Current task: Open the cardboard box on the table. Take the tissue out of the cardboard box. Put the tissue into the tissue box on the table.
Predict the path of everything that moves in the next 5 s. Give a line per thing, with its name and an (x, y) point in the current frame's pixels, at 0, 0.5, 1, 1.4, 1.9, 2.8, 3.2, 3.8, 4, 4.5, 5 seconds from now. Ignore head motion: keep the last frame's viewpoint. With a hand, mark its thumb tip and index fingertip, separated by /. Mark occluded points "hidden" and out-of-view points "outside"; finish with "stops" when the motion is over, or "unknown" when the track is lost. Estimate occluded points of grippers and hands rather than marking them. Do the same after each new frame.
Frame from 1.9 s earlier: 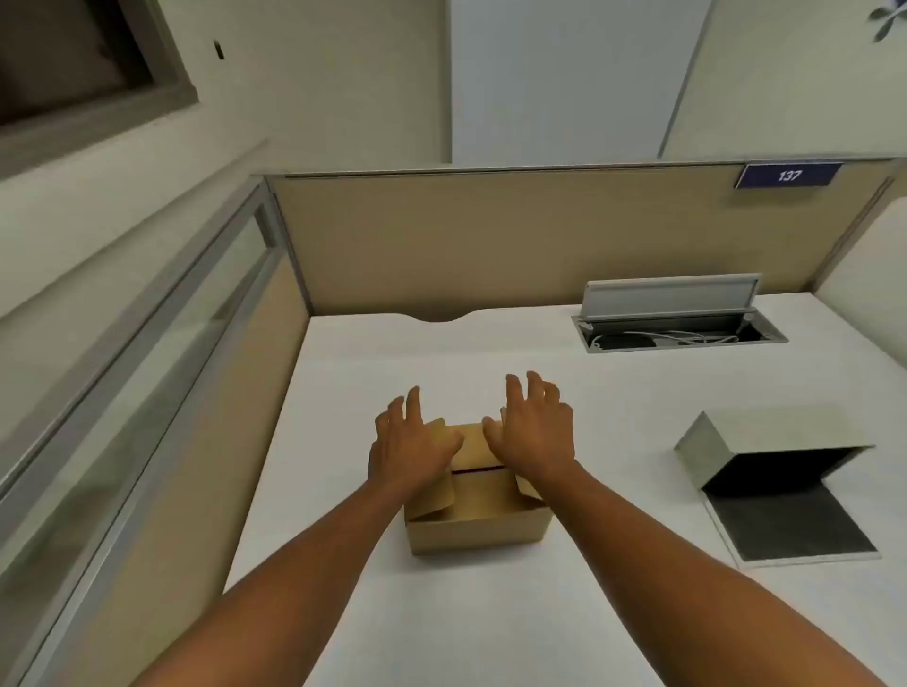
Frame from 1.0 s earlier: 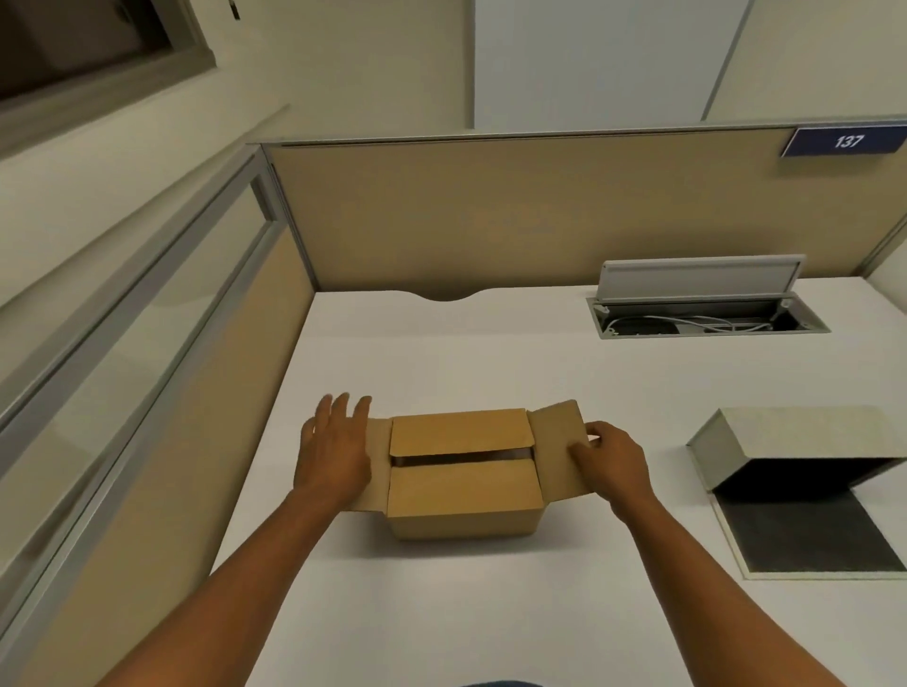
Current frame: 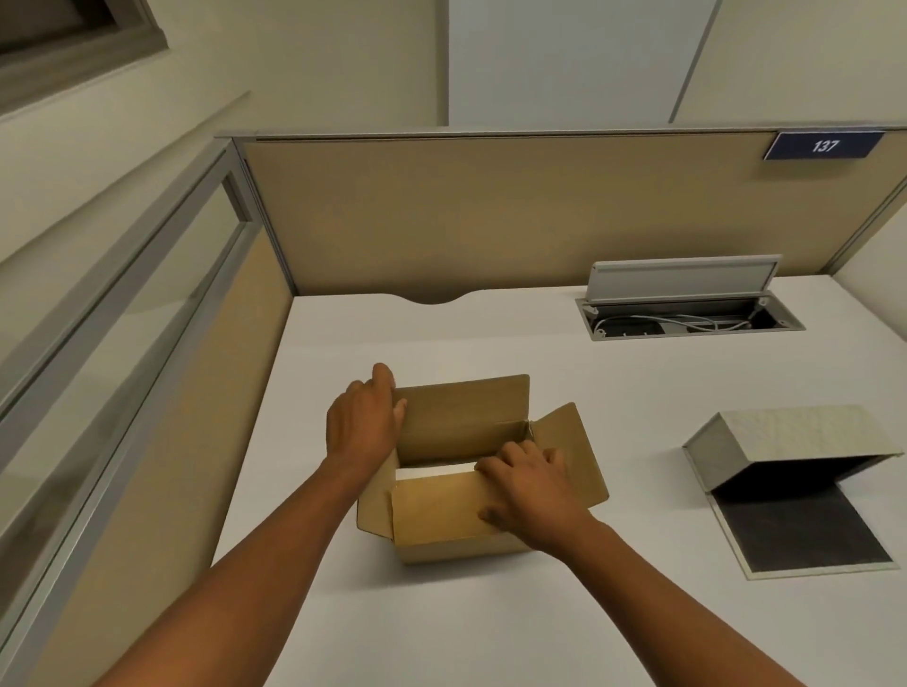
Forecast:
stack of white tissues: (439, 470) (468, 491) (470, 491) (468, 499) (465, 495) (470, 469) (461, 463) (516, 501) (571, 533) (783, 641) (906, 619)
left hand: (402, 400)/(387, 391) (471, 468)/(451, 446) (488, 495)/(452, 456) (490, 504)/(454, 485) (486, 501)/(450, 495) (488, 472)/(480, 439) (480, 463)/(479, 416) (537, 507)/(545, 443) (594, 545)/(589, 485) (837, 656)/(768, 568) (832, 525)/(785, 540)
right hand: (475, 504)/(474, 459) (496, 541)/(488, 534) (495, 544)/(485, 534) (496, 535)/(485, 525) (495, 535)/(482, 522) (502, 523)/(488, 511) (521, 498)/(555, 466) (591, 522)/(615, 422) (658, 541)/(656, 464) (885, 619)/(834, 568) outside

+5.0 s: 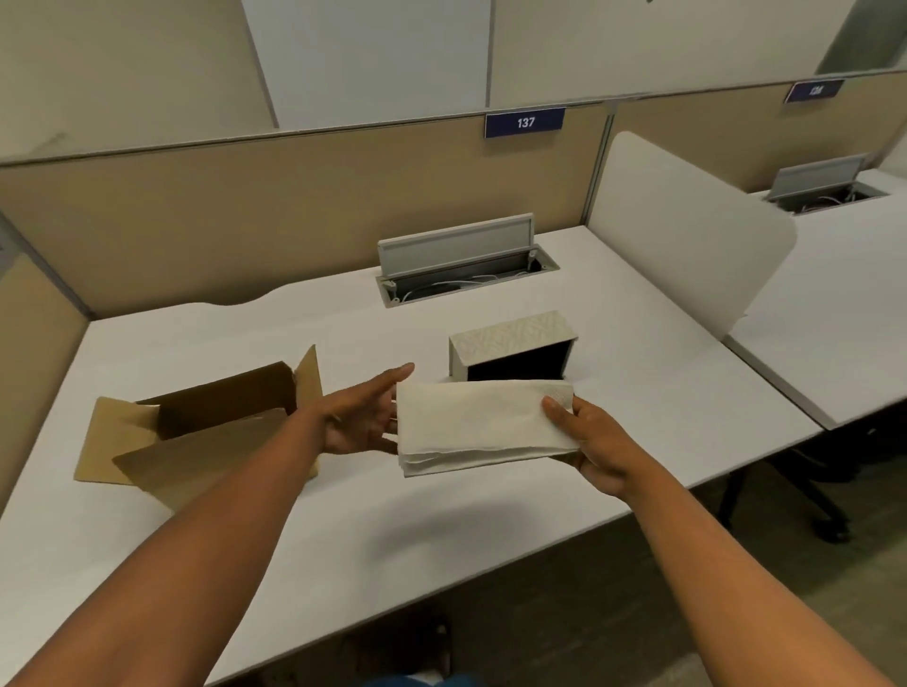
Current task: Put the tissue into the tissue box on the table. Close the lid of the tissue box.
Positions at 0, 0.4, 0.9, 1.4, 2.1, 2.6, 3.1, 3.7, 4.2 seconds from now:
stack of white tissues: (486, 424) (497, 398) (517, 393) (536, 390) (533, 382) (531, 381) (529, 385) (524, 384) (529, 390)
cream patterned tissue box: (512, 357) (512, 357) (512, 357) (512, 357) (512, 357) (512, 357) (512, 357) (521, 358) (530, 367)
left hand: (417, 369)/(432, 399) (441, 357)/(463, 386) (487, 367)/(475, 401) (492, 379)/(470, 405) (484, 373)/(473, 395) (474, 380)/(481, 397) (485, 388)/(470, 395) (491, 342)/(470, 323) (503, 360)/(483, 334)
right hand: (544, 402)/(533, 398) (541, 374)/(532, 380) (545, 352)/(545, 379) (565, 359)/(562, 375) (569, 352)/(568, 363) (572, 359)/(572, 364) (574, 355)/(577, 358) (544, 409)/(530, 385) (547, 401)/(538, 389)

